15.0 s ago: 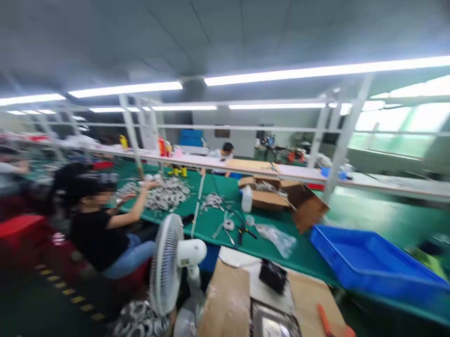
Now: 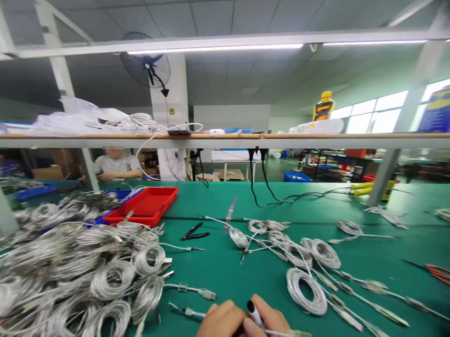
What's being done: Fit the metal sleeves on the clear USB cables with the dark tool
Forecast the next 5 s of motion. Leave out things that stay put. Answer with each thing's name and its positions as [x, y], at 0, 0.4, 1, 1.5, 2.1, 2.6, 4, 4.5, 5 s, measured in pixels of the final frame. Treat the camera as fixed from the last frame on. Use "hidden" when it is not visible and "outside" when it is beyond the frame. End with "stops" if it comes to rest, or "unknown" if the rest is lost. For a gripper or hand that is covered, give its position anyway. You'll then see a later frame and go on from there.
clear USB cable with metal sleeve: hidden [265, 321] [258, 294] hidden hidden [255, 311] [269, 336] outside [269, 336]
white marker-like tool with dark tip: hidden [254, 299] [246, 284] hidden hidden [266, 295] hidden [264, 321] [258, 319]
coiled clear USB cable: [238, 238] [238, 238] [238, 238] [349, 230] [380, 261] stops

